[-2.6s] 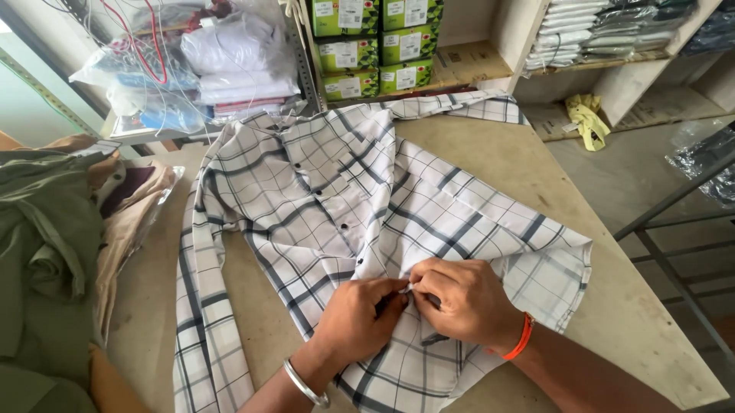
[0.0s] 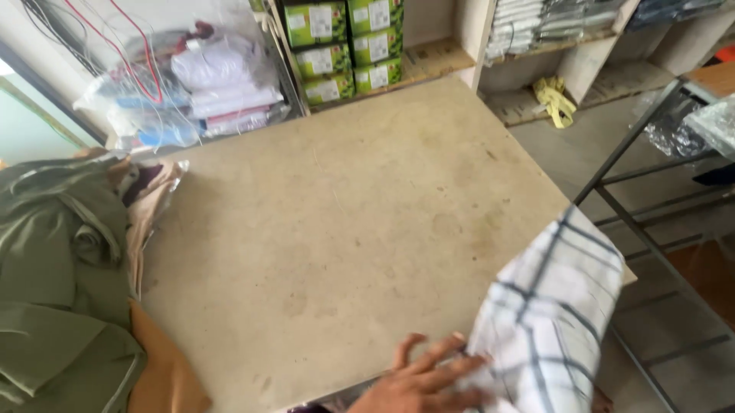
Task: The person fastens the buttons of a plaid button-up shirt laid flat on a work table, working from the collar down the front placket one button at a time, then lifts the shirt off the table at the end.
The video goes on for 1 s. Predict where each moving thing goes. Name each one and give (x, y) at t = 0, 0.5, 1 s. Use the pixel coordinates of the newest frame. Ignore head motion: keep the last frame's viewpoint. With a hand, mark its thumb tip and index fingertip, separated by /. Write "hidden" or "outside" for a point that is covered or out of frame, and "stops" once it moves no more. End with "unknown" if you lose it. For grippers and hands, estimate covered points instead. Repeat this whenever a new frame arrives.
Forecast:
white plaid button-up shirt: (549, 327) (527, 389) (371, 226)
left hand: (454, 401)/(475, 375) (338, 412)/(348, 395) (244, 175)/(177, 130)

